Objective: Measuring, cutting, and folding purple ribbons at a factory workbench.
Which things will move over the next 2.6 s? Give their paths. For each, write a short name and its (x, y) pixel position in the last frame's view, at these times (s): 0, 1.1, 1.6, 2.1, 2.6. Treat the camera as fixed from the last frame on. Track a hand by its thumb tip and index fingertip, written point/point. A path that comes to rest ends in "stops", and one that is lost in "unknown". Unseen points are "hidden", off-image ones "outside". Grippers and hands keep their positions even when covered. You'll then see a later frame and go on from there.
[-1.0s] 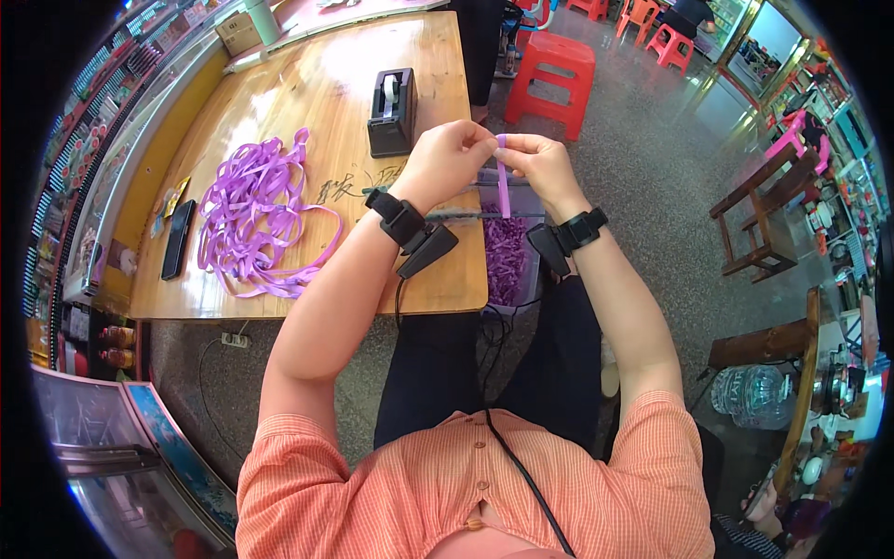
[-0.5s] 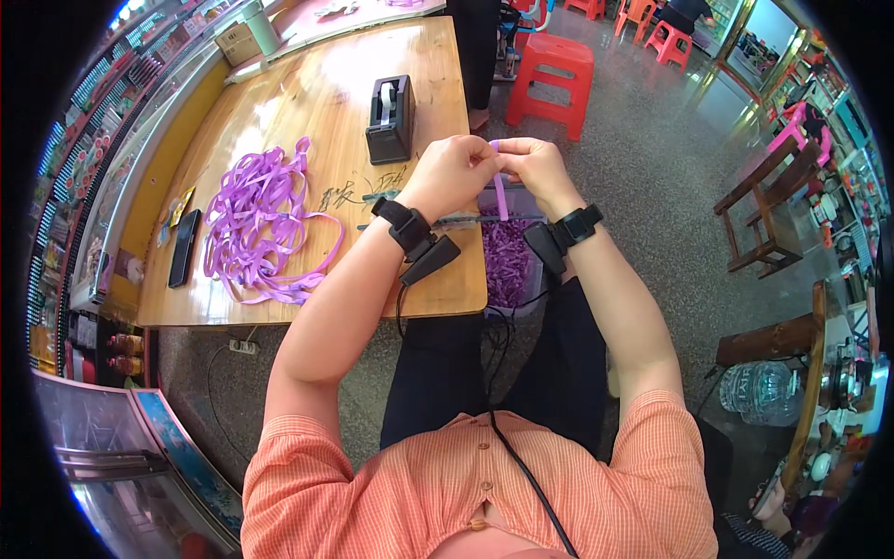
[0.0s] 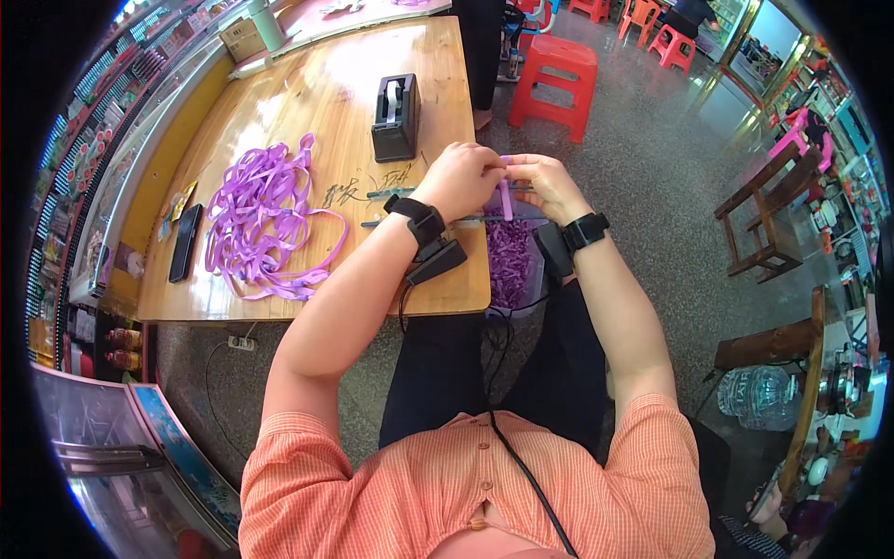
left hand: (502, 173)/(499, 167) (503, 186)/(499, 183) (501, 185)/(497, 182) (492, 171)/(482, 174) (506, 210)/(499, 228)
right hand: (506, 168)/(500, 162) (519, 190)/(504, 182) (496, 223)/(488, 224) (506, 225)/(496, 233) (513, 223)/(503, 239)

